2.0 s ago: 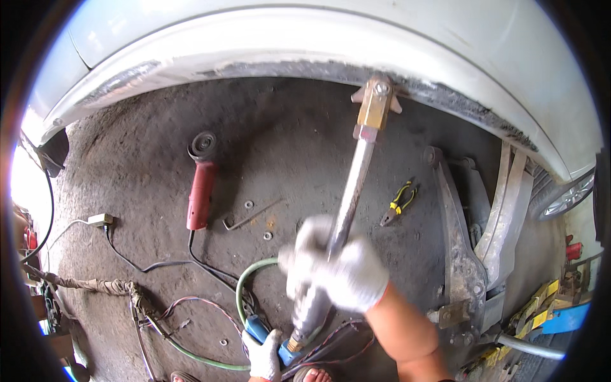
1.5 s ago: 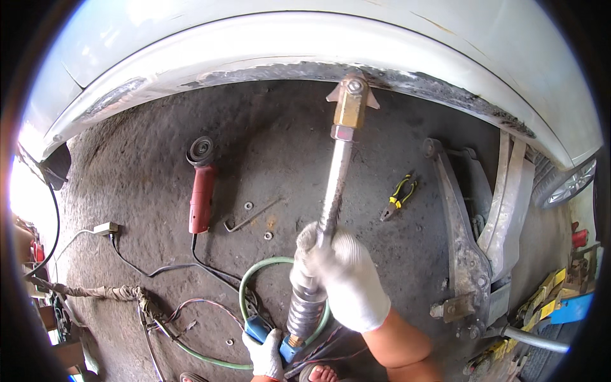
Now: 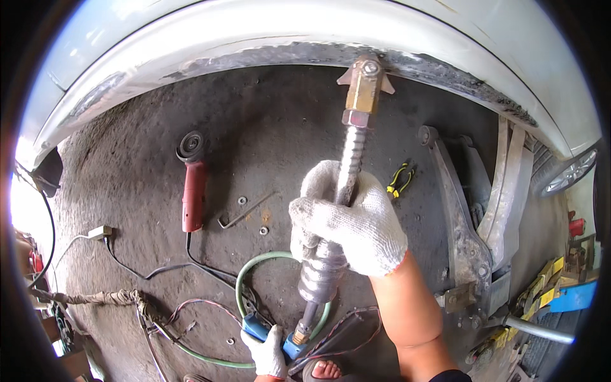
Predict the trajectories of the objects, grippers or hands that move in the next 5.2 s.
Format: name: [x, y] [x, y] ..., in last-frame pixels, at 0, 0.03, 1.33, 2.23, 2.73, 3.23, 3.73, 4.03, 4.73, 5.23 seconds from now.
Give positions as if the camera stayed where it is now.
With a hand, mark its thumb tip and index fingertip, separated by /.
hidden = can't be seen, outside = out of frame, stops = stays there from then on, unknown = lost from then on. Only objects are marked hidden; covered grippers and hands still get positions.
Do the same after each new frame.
slide hammer dent puller with blue handle: [342, 199] [340, 199] [344, 206] [339, 214] [319, 222] [348, 206] [352, 203] [349, 205] [340, 218] [342, 210]
right hand: [291, 231]/[304, 228] [292, 238]/[303, 235] [340, 227]/[330, 244] [293, 295]/[305, 288] [349, 234]/[335, 285] [358, 217]/[338, 241] [343, 228]/[331, 245] [311, 228]/[320, 236] [292, 303]/[295, 300] [291, 291]/[297, 290]

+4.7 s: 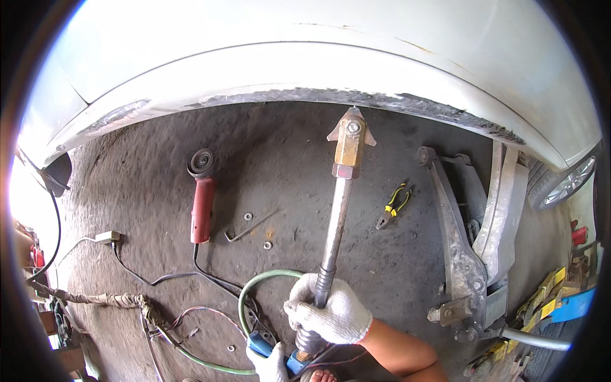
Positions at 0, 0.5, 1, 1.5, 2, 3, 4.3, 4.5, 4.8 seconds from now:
slide hammer dent puller with blue handle: [334, 235] [336, 228] [325, 228] [325, 225] [319, 224] [320, 222] [314, 232] [331, 235] [324, 231]
right hand: [288, 309]/[291, 307] [287, 297]/[293, 297] [278, 297]/[285, 300] [277, 262]/[287, 266] [295, 264]/[295, 271] [298, 244]/[295, 253] [317, 235]/[305, 265] [318, 245]/[311, 257] [307, 244]/[300, 256]

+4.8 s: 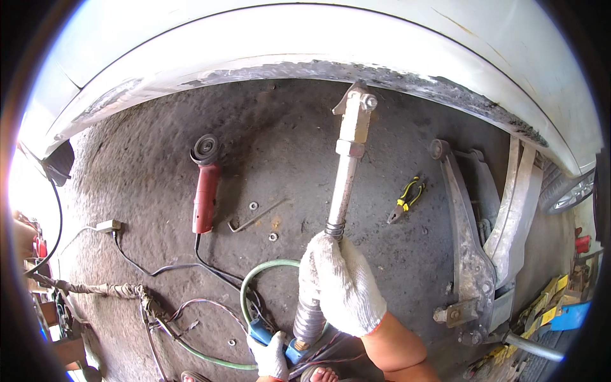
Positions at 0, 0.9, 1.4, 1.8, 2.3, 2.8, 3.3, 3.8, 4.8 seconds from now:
slide hammer dent puller with blue handle: [335, 224] [331, 224] [323, 216] [352, 219] [343, 220] [346, 224] [373, 223] [355, 228] [362, 226]
right hand: [318, 243]/[309, 255] [287, 300]/[292, 289] [350, 200]/[334, 268] [348, 234]/[335, 248] [310, 268]/[318, 275] [301, 284]/[311, 284] [383, 214]/[357, 268] [336, 249]/[330, 255] [319, 276]/[325, 272]

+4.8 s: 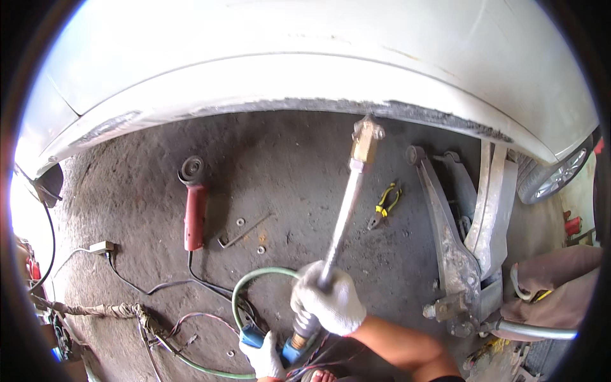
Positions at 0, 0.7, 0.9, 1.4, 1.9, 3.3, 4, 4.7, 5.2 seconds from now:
slide hammer dent puller with blue handle: [339, 234] [340, 240] [332, 236] [332, 226] [335, 231] [332, 220] [328, 226] [323, 227] [320, 228]
right hand: [302, 279]/[306, 276] [334, 243]/[324, 262] [326, 244]/[320, 255] [312, 247]/[313, 255] [307, 258]/[309, 277] [357, 215]/[340, 260] [320, 238]/[308, 249] [278, 262]/[288, 268] [301, 261]/[298, 262]

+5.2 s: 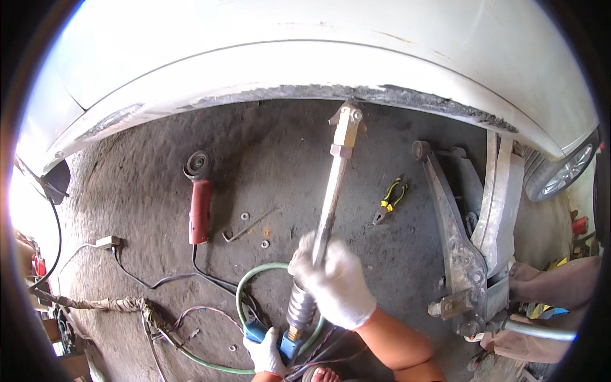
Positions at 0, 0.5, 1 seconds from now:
slide hammer dent puller with blue handle: [327, 220] [315, 240] [327, 216]
right hand: [304, 250]/[302, 252] [303, 249]/[296, 268] [311, 227]/[302, 246]

